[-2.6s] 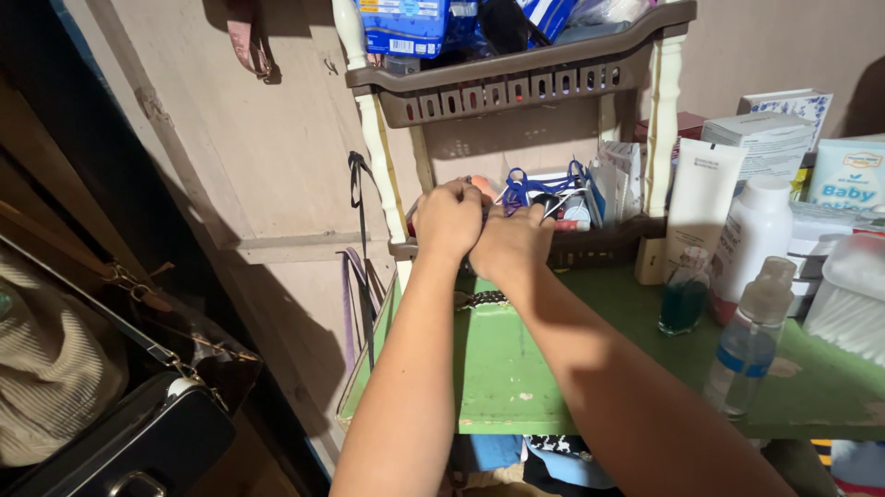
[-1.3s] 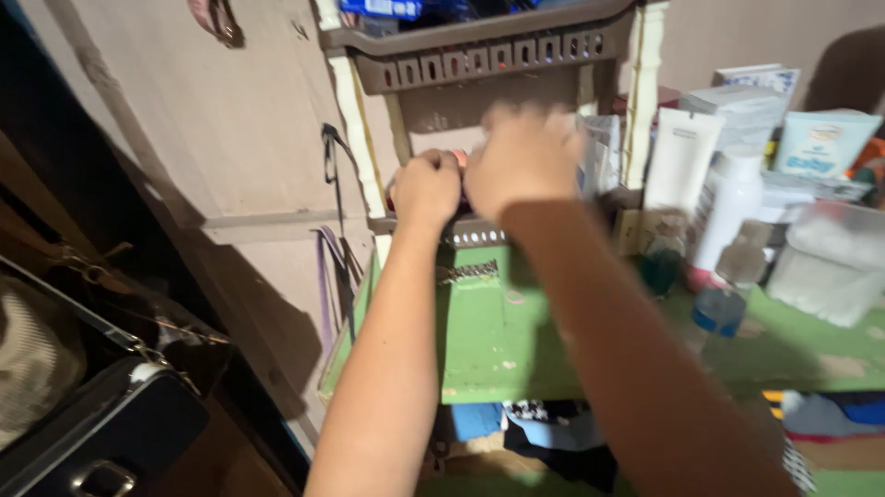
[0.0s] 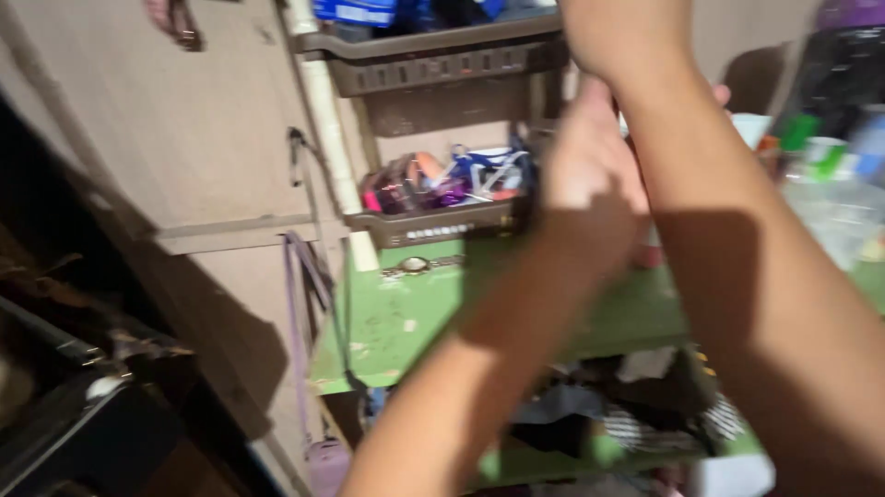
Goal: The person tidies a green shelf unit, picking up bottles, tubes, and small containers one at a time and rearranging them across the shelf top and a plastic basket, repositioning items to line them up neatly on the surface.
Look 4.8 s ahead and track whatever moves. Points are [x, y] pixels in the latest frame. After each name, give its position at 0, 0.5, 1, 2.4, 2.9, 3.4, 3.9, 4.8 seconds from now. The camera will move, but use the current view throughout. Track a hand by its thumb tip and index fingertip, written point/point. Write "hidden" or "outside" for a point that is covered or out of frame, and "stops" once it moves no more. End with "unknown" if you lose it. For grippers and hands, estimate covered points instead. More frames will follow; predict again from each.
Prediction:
left hand: [571, 98]/[635, 80] [722, 247]/[792, 261] [769, 240]/[780, 231] [795, 262]/[811, 266] [795, 261]/[811, 266] [796, 263]/[812, 268] [798, 265]/[814, 270] [803, 267]/[820, 269]
right hand: outside/[583, 1] [606, 44]/[597, 54] [833, 237]/[822, 237] [851, 288]/[849, 283] [847, 289]/[844, 283] [850, 289]/[845, 284] [851, 289]/[849, 284] [859, 292]/[857, 286]

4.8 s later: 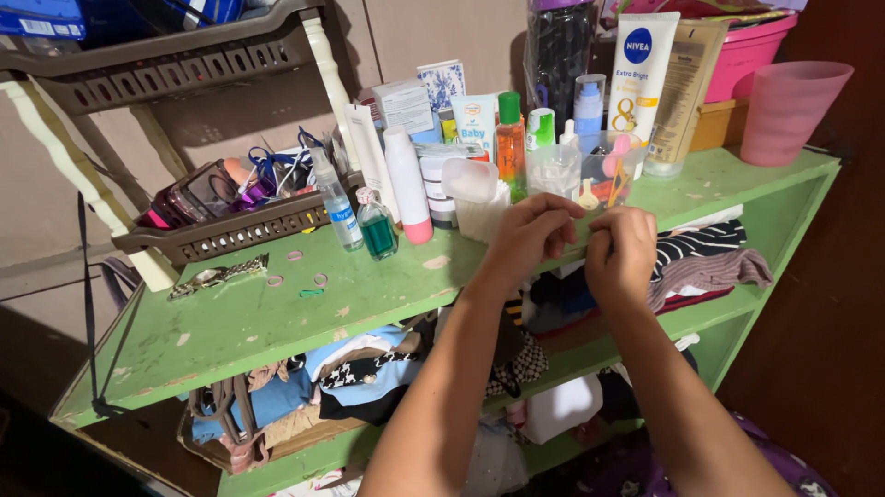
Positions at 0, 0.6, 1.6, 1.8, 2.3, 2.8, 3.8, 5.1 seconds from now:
clear plastic cup of small colorful items: [607, 173] [607, 173] [607, 173] [607, 173] [607, 173] [607, 173] [629, 182] [633, 179]
left hand: [564, 214]/[576, 214] [564, 214]/[576, 215] [580, 218]/[592, 219] [580, 219]/[592, 220] [585, 218]/[596, 219] [583, 218]/[595, 219] [582, 217]/[592, 219] [591, 218]/[604, 219]
right hand: [604, 229]/[599, 225] [603, 230]/[599, 227] [625, 173]/[627, 160] [630, 169]/[627, 161] [628, 154]/[624, 153] [623, 155]/[620, 144] [657, 179]/[668, 167] [657, 188]/[657, 182]

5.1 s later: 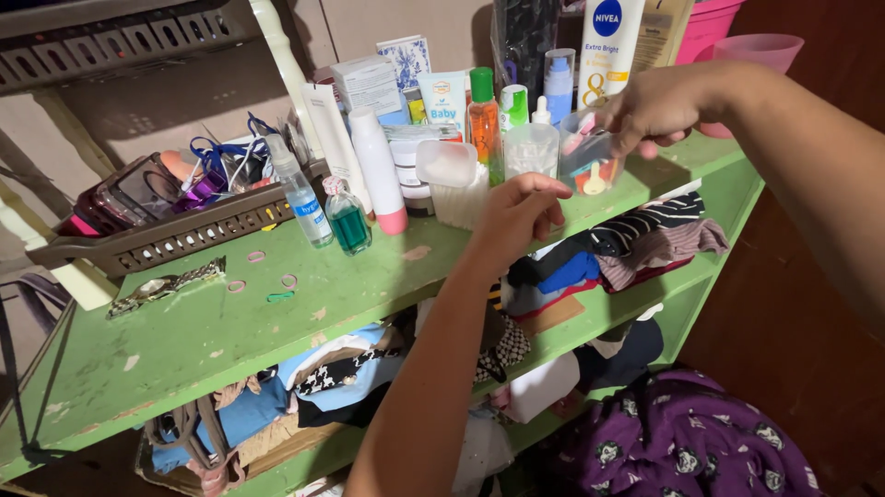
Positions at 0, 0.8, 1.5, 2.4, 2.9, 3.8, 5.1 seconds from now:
clear plastic cup of small colorful items: [590, 156] [590, 148] [597, 155] [601, 155] [601, 155] [614, 153] [599, 150]
white cotton swab: hidden hidden hidden [618, 108] [576, 170] stops
left hand: [553, 196]/[565, 197] [556, 194]/[567, 196] [558, 198]/[570, 199] [556, 194]/[569, 195] [566, 190]/[574, 204] stops
right hand: [612, 164]/[612, 158] [598, 164]/[609, 167] [612, 148]/[609, 131] [618, 65]/[630, 74] [572, 141]/[581, 145] [608, 151]/[620, 145] [600, 130]/[596, 120]

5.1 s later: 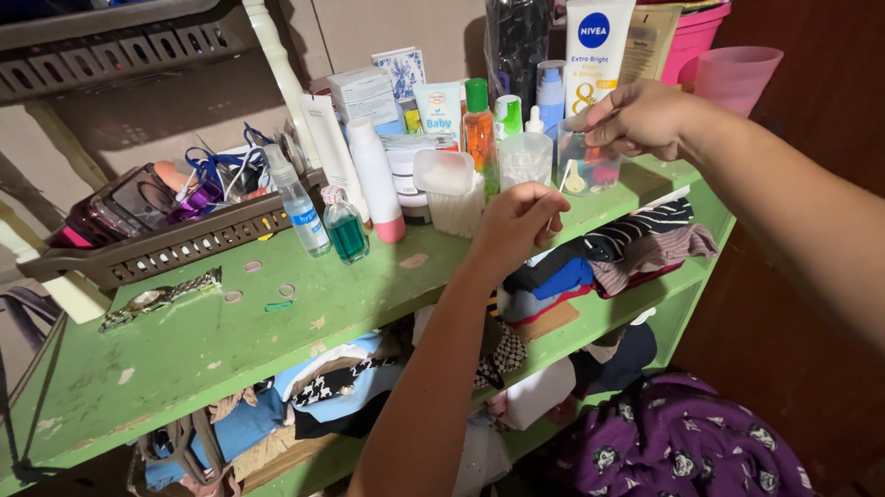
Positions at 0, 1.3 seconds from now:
clear plastic cup of small colorful items: [588, 157] [544, 208]
left hand: [557, 199]/[563, 211] [522, 222]/[528, 210]
right hand: [588, 138]/[584, 128] [557, 196]/[535, 173]

